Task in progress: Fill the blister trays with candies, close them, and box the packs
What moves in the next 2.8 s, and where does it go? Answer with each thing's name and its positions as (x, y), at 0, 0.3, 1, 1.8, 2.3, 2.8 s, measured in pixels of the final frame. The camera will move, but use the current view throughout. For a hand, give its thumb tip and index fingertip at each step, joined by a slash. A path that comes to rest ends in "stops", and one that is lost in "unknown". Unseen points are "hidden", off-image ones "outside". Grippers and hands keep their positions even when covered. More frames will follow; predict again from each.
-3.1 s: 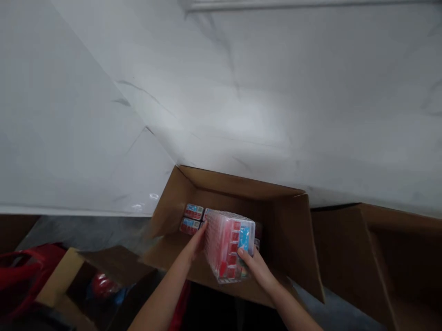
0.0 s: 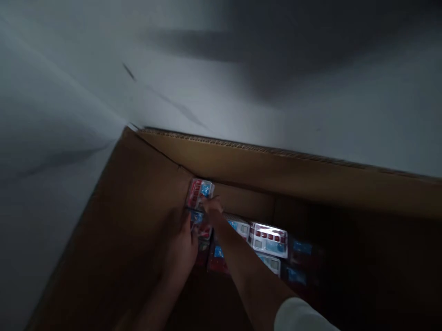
left hand: (195, 229)/(192, 214) outside unknown

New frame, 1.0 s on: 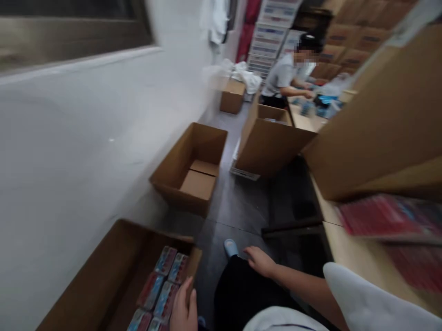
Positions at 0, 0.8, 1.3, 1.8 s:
stack of red candy blister packs: (366, 218) (366, 218) (368, 224) (355, 225)
left hand: (194, 291)/(195, 280) (335, 207)/(329, 204) (360, 203)/(357, 203) unknown
right hand: (253, 261)/(244, 253) outside/(435, 252) (430, 228)/(413, 229) (413, 223)/(398, 221)

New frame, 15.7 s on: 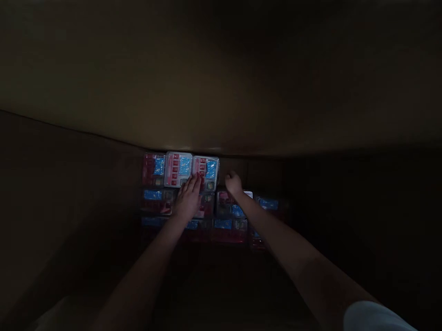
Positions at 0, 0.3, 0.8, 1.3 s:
left hand: (199, 195)/(201, 178) (202, 228)/(205, 212) unknown
right hand: (221, 174)/(218, 172) (241, 223)/(234, 207) unknown

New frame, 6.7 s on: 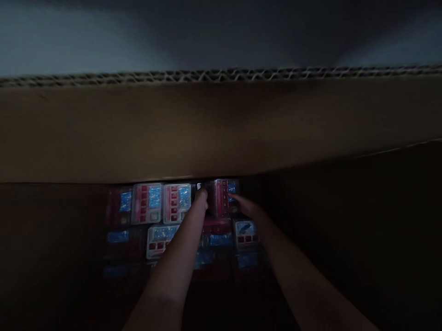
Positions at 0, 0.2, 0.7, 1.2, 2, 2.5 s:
stack of red candy blister packs: (225, 198) (222, 197) (205, 197) stops
left hand: (210, 182)/(209, 184) (206, 199)/(205, 195) (172, 287)/(180, 262) (173, 230)/(174, 222) (178, 217)/(169, 204) (174, 217)/(167, 203)
right hand: (228, 194)/(225, 196) (224, 194)/(222, 195) (205, 197)/(205, 193) (214, 189)/(217, 185) (189, 229)/(183, 222) (189, 231)/(184, 216)

